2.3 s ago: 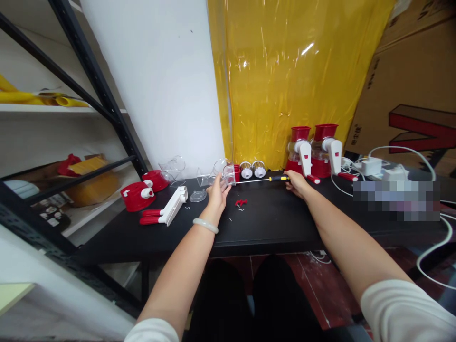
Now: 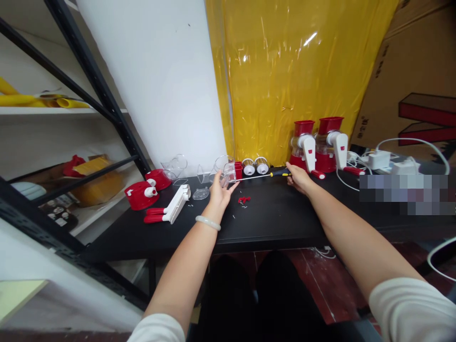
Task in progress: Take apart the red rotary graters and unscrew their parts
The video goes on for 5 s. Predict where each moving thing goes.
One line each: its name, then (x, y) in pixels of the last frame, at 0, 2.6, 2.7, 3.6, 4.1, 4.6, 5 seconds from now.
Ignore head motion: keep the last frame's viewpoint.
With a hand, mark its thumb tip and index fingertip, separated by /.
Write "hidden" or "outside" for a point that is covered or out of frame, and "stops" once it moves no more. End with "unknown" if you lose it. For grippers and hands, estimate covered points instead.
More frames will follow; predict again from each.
clear plastic grater housing: (224, 171) (222, 166) (222, 166) (219, 165) (224, 165) (226, 164) (221, 162)
small clear plastic mounting plate: (232, 172) (244, 189) stops
left hand: (221, 170)/(222, 172) (205, 171)/(222, 169) (205, 171)/(223, 170) (204, 175)/(225, 173) (208, 175)/(230, 175) (213, 173)/(237, 173) (216, 170)/(202, 164)

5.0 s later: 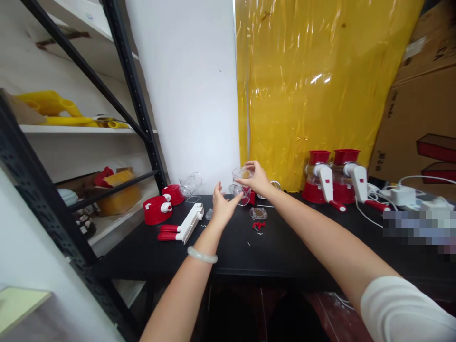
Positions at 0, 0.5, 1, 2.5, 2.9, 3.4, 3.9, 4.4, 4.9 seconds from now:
clear plastic grater housing: (241, 183) (211, 179) (205, 182) (205, 185) (204, 185) (205, 183) (206, 183) (212, 180) (212, 180)
small clear plastic mounting plate: (259, 214) (259, 214) (259, 214) (256, 211) (256, 212) (256, 212) (258, 212) (259, 210) (250, 205)
left hand: (236, 192)/(222, 184) (215, 190)/(202, 176) (207, 192)/(195, 182) (196, 182)/(196, 177) (195, 182)/(195, 178) (195, 181)/(194, 178) (200, 177)/(196, 172) (255, 211)/(253, 210) (245, 205)/(245, 205)
right hand: (234, 181)/(243, 166) (208, 179)/(214, 165) (228, 184)/(227, 179) (257, 206)/(257, 211) (257, 209)/(257, 212) (261, 212)/(259, 214) (260, 206)/(255, 208) (265, 216)/(266, 215) (257, 206)/(257, 205)

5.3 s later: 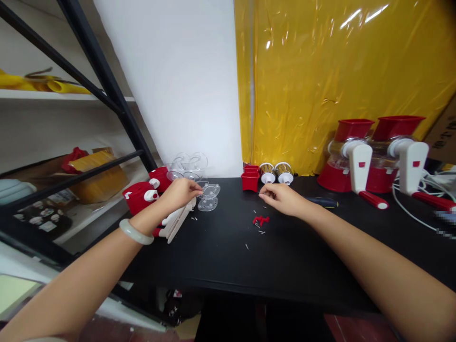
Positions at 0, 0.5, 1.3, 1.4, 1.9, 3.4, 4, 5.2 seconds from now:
small clear plastic mounting plate: (210, 191) (202, 194) (249, 196) (251, 198) (247, 208) (208, 197) stops
left hand: (203, 192)/(203, 192) (197, 188)/(200, 187) (240, 197)/(241, 197) (240, 199)/(239, 185) (246, 229)/(248, 191) (203, 208)/(209, 189) (202, 208)/(210, 190) unknown
right hand: (260, 197)/(261, 198) (261, 197)/(262, 201) (249, 212)/(246, 180) (249, 214)/(246, 183) (246, 230)/(240, 193) (249, 208)/(244, 201) (249, 208)/(245, 205) (338, 132)/(345, 114)

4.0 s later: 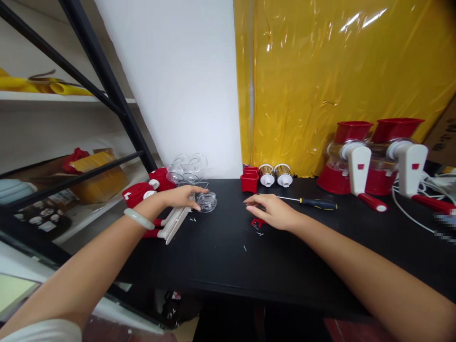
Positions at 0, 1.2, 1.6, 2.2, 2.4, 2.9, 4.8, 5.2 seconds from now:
red rotary grater with white crank: (345, 161) (343, 162) (343, 162) (356, 152) (337, 174) (311, 209) (299, 204) (299, 204)
red food pusher: (352, 130) (349, 126) (352, 123) (379, 95) (361, 119) (337, 167) (254, 134) (245, 145)
right hand: (248, 209)/(244, 206) (338, 134)/(345, 116) (341, 133)/(345, 123) (345, 107)/(366, 97) (318, 127)/(350, 117) (298, 150)/(320, 142) (241, 142)/(254, 88) (315, 124)/(309, 58)

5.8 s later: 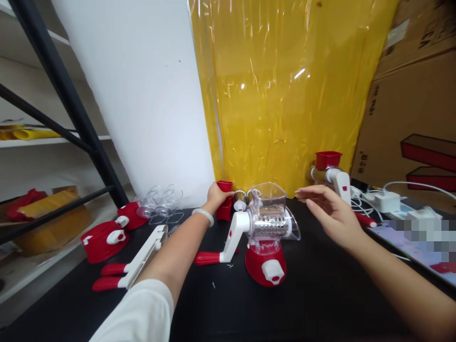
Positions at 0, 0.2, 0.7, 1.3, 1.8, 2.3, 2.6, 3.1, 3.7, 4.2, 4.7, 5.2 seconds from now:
red rotary grater with white crank: (265, 233) (265, 233) (265, 233) (265, 233) (265, 233) (265, 233) (265, 233) (266, 230) (262, 226) (254, 225) stops
left hand: (234, 193)/(222, 186) (235, 194)/(219, 185) (234, 193)/(218, 184) (234, 195)/(228, 191) (224, 190)/(218, 187) (227, 195)/(220, 193) (228, 194)/(221, 191) (228, 195)/(222, 195) (228, 212)/(233, 212) (236, 213)/(231, 216) (234, 212)/(231, 219) (230, 212)/(229, 220)
right hand: (306, 201)/(301, 193) (301, 207)/(295, 202) (300, 211)/(294, 205) (307, 212)/(300, 206) (305, 214)/(299, 207) (305, 215)/(299, 209) (298, 218)/(292, 214) (289, 224)/(286, 205) (282, 218)/(279, 198) (273, 216)/(271, 220) (270, 229)/(262, 222) (268, 230)/(263, 224)

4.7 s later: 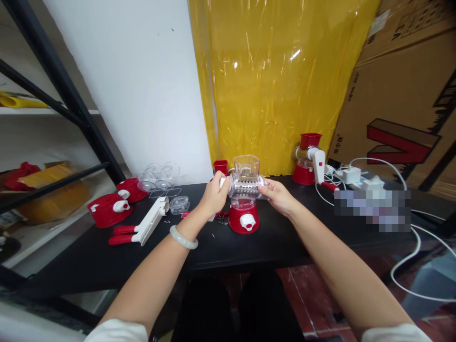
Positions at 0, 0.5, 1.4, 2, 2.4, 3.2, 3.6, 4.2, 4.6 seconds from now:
right hand: (258, 186)/(251, 185) (256, 187)/(252, 187) (256, 186)/(254, 189) (256, 185)/(256, 189) (255, 185)/(256, 190) (254, 186)/(254, 189) (255, 186)/(256, 191) (255, 193)/(247, 185) (249, 200)/(237, 188)

